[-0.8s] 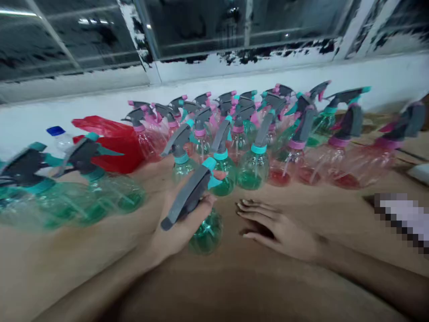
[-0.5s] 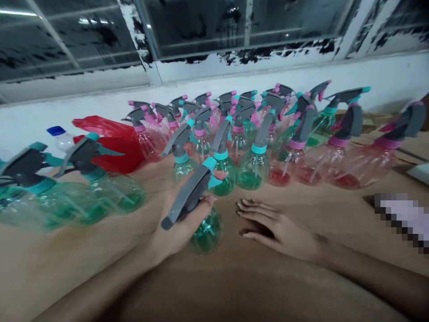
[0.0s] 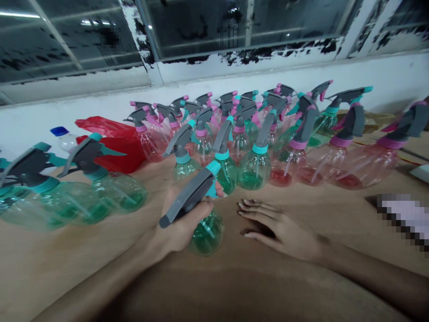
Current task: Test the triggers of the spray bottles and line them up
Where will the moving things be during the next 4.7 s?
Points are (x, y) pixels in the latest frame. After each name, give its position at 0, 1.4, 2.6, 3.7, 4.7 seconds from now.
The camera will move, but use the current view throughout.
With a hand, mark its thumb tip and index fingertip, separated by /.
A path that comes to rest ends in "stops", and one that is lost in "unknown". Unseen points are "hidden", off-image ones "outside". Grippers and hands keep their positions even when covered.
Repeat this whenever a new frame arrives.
left hand: (210, 198)/(217, 198) (216, 192)/(220, 183) (214, 193)/(213, 197) (212, 193)/(214, 197) unknown

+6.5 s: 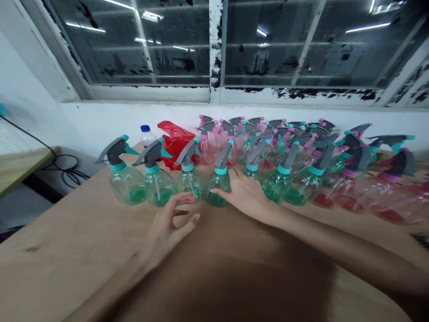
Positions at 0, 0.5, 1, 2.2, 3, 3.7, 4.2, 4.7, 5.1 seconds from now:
green spray bottle with grey and teal trigger: (251, 173) (251, 173) (251, 172) (270, 226) (280, 216) (288, 207) stops
left hand: (197, 214)/(193, 196) (203, 219)/(201, 202) (219, 228)/(219, 212) (303, 220)/(288, 191) unknown
right hand: (214, 188)/(226, 169) (219, 191)/(229, 168) (249, 183)/(257, 164) (263, 254)/(266, 218) (322, 252)/(305, 219) (316, 245)/(302, 217) stops

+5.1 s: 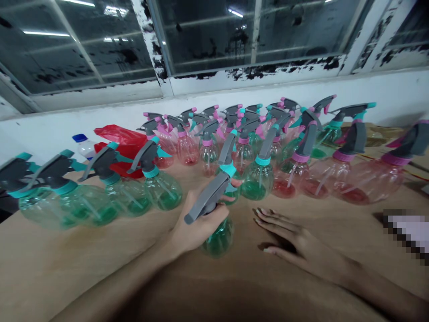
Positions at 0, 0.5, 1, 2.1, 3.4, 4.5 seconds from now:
left hand: (224, 205)/(242, 184) (223, 205)/(233, 205) (225, 206)/(238, 200) (221, 204)/(227, 203) (226, 197)/(234, 180) (225, 196)/(235, 193)

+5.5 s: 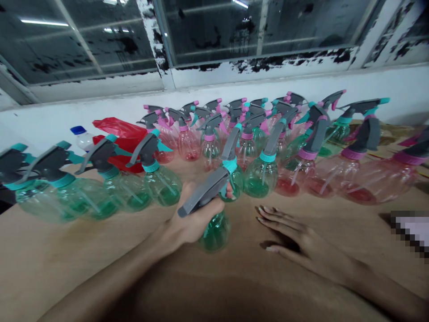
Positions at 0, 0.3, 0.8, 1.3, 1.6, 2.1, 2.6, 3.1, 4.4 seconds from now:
green spray bottle with grey and teal trigger: (210, 214) (210, 207) (212, 205) (212, 205) (212, 205) (212, 206) (211, 207) (210, 212) (211, 208)
left hand: (222, 202)/(226, 201) (220, 192)/(222, 196) (225, 190)/(234, 185) (224, 191)/(232, 173) (223, 189)/(232, 185) (222, 195)/(230, 199) (223, 194)/(236, 169) (224, 198)/(232, 199) (225, 195)/(227, 203)

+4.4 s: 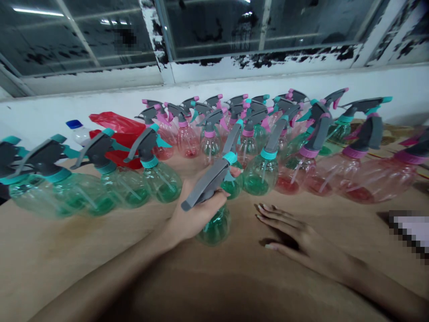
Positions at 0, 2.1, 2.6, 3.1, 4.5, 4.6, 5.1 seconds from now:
green spray bottle with grey and teal trigger: (210, 205) hidden hidden hidden (195, 186) stops
right hand: (271, 244)/(259, 215) (271, 245)/(259, 215) (272, 244)/(260, 216) (271, 244)/(259, 215) (270, 247)/(260, 212) (269, 246)/(259, 211) (240, 232)/(238, 206)

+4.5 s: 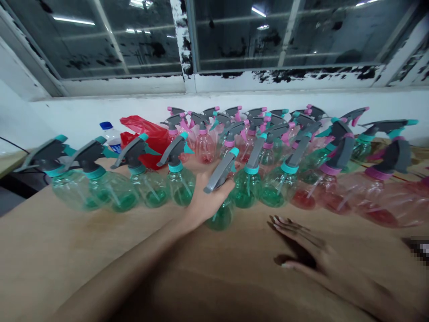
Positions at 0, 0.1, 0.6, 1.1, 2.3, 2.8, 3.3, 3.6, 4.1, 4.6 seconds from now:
green spray bottle with grey and teal trigger: (220, 191) (220, 191) (221, 192) (218, 198) (213, 175) (213, 171) stops
green spray bottle with grey and teal trigger: (249, 177) (249, 177) (249, 177) (249, 177) (249, 177) (246, 177) (247, 176) (246, 176) (245, 192) (250, 242)
left hand: (229, 182)/(231, 181) (229, 181)/(233, 179) (230, 182)/(237, 176) (237, 189)/(235, 170) (195, 221)/(198, 208) (207, 217)/(210, 206) (233, 201)/(234, 189) (237, 195)/(234, 184) (244, 207)/(229, 174) (302, 249)/(288, 203)
right hand: (288, 260)/(278, 222) (286, 258)/(277, 222) (259, 241)/(256, 214) (208, 221)/(230, 197) (207, 187)/(223, 171) (222, 190)/(229, 173) (256, 192)/(262, 176) (246, 183)/(257, 166) (246, 206)/(258, 191) (237, 281)/(253, 235)

